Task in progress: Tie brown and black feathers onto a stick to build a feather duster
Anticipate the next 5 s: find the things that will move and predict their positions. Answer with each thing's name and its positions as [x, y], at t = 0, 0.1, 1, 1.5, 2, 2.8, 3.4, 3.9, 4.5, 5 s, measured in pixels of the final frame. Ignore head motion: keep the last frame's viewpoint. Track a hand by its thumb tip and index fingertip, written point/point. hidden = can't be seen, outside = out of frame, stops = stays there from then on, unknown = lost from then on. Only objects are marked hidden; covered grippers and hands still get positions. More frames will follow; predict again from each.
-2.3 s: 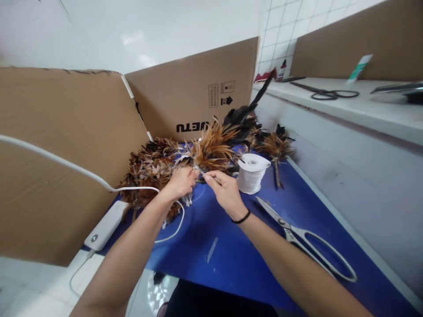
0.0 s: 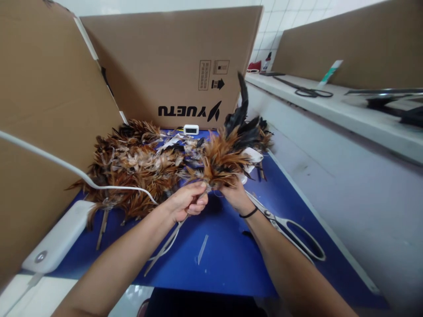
brown and black feather duster on a stick: [223, 157] [225, 156] [218, 154] [215, 155] [219, 155] [223, 157] [205, 150] [203, 150] [219, 148] [219, 146]
small brown feather tuft: hidden hidden [209, 164] [206, 160] [209, 178] [204, 177] [201, 191] [203, 203] [200, 170] [204, 172]
left hand: [208, 186]/[202, 192] [209, 186]/[202, 191] [201, 187]/[198, 196] [200, 187]/[201, 191] [202, 188]/[203, 192] [201, 188]/[205, 193] [189, 174]/[187, 188] [187, 174]/[186, 188] [194, 183]/[194, 196] [195, 183]/[199, 192]
right hand: [213, 182]/[214, 185] [213, 182]/[213, 183] [194, 179]/[199, 183] [197, 170]/[202, 175] [200, 183]/[198, 187] [203, 182]/[202, 182] [201, 201]/[204, 200] [212, 210]/[216, 214] [200, 172]/[194, 174] [208, 170]/[198, 174]

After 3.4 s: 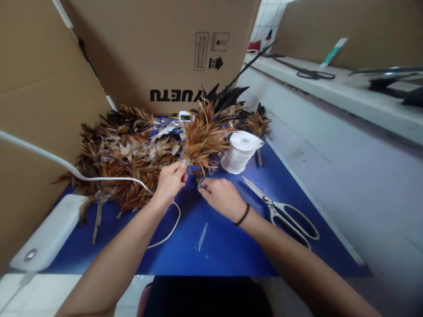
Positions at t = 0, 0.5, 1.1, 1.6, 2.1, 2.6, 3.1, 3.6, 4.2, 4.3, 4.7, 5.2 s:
brown and black feather duster on a stick: [205, 137] [202, 137] [219, 134] [220, 132] [221, 131] [221, 131] [223, 131] [218, 146] [229, 148] [231, 148] [225, 147] [227, 147]
small brown feather tuft: [200, 180] [203, 192] [200, 158] [204, 161] [204, 160] [204, 162] [202, 162] hidden hidden hidden hidden hidden
left hand: [188, 163]/[187, 177] [186, 163]/[184, 178] [194, 172]/[193, 186] [195, 172]/[199, 181] [195, 172]/[197, 183] [197, 173]/[196, 181] [196, 170]/[193, 185] [200, 170]/[195, 184] [208, 180]/[203, 186] [207, 180]/[202, 186] [205, 179]/[206, 181] [215, 179]/[209, 187]
right hand: [201, 190]/[204, 189] [213, 199]/[217, 203] [201, 160]/[193, 162] [208, 157]/[198, 163] [204, 159]/[196, 164] [206, 159]/[196, 166] [200, 159]/[192, 156] [202, 188]/[194, 183] [213, 178]/[207, 169] [213, 177]/[207, 170] [212, 174]/[205, 177] [212, 174]/[206, 180]

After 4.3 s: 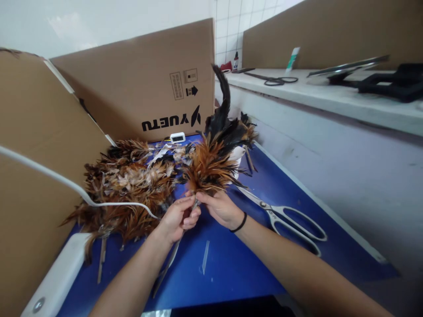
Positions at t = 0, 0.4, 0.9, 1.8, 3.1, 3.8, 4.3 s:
brown and black feather duster on a stick: [211, 164] [208, 164] [209, 164] [207, 165] [140, 144] [163, 152] [172, 153]
small brown feather tuft: hidden hidden hidden hidden hidden [199, 210] [174, 242]
left hand: [197, 198]/[194, 204] [196, 196]/[198, 198] [203, 195]/[201, 204] [204, 197]/[197, 205] [150, 193]/[156, 194] [171, 192]/[173, 192] [176, 194]/[177, 195]
right hand: [198, 194]/[193, 188] [198, 192]/[194, 195] [198, 191]/[196, 197] [196, 194]/[192, 193] [178, 205]/[176, 206] [211, 229]/[215, 228] [196, 233]/[188, 239]

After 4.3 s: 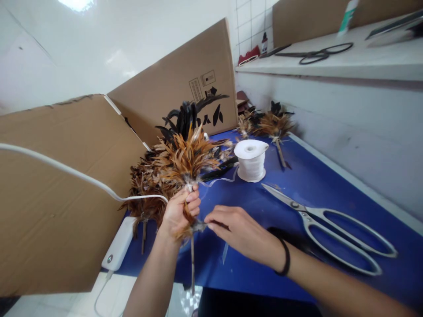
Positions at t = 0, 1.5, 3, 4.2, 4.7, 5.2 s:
brown and black feather duster on a stick: [188, 154] [213, 159] [213, 162] [287, 254] [205, 191] [199, 145]
small brown feather tuft: [192, 227] [216, 176] hidden hidden hidden hidden
thin white binding ribbon: [219, 180] hidden hidden [217, 229] [190, 183] [185, 170]
left hand: [193, 188]/[195, 189] [215, 183]/[212, 190] [213, 188]/[213, 194] [218, 248]/[217, 263] [182, 198]/[184, 200] [176, 171]/[177, 174]
right hand: [211, 223]/[204, 228] [217, 182]/[219, 187] [215, 187]/[222, 190] [222, 233]/[234, 235] [198, 180]/[201, 184] [194, 174]/[193, 178]

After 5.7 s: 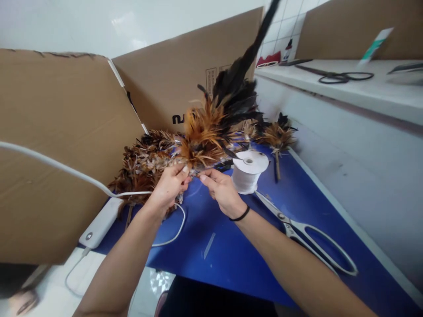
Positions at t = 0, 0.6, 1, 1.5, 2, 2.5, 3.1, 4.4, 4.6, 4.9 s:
brown and black feather duster on a stick: [206, 130] [214, 154] [217, 158] [213, 162] [209, 164] [208, 163] [214, 162] [207, 159] [204, 156] [191, 149]
thin white binding ribbon: [196, 174] [211, 185] [214, 186] [213, 187] [206, 188] [204, 185] [208, 186] [198, 186] [196, 186] [192, 186]
left hand: [192, 168]/[186, 176] [205, 180]/[204, 188] [208, 182]/[206, 189] [206, 187]/[204, 191] [207, 184]/[207, 193] [205, 183]/[202, 193] [204, 183]/[207, 195] [201, 182]/[200, 193] [198, 180]/[197, 191] [186, 174]/[186, 185]
right hand: [199, 176]/[200, 179] [212, 186]/[213, 189] [213, 188]/[218, 190] [211, 186]/[217, 189] [207, 187]/[210, 189] [205, 187]/[207, 189] [205, 185]/[210, 192] [203, 187]/[205, 191] [202, 187]/[202, 190] [203, 188]/[202, 195]

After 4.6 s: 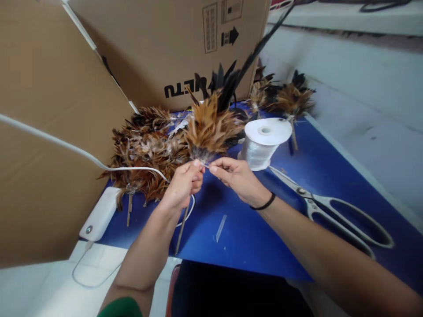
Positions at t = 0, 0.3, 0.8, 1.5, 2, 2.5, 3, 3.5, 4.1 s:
brown and black feather duster on a stick: [210, 128] [192, 119] [186, 116] [184, 116] [195, 123] [199, 129] [204, 129] [210, 134] [214, 138]
small brown feather tuft: hidden hidden hidden [214, 161] [216, 162] [268, 134] [254, 143] [223, 155] [221, 154]
thin white binding ribbon: [206, 166] [199, 166] [212, 177] [212, 177] [212, 177] [212, 177] [212, 177] [212, 177] [207, 169]
left hand: [204, 159]/[203, 172] [188, 152]/[190, 167] [183, 151]/[184, 165] [182, 153]/[184, 166] [191, 154]/[192, 168] [196, 157]/[196, 169] [199, 158]/[199, 171] [201, 157]/[201, 173] [206, 162]/[206, 175]

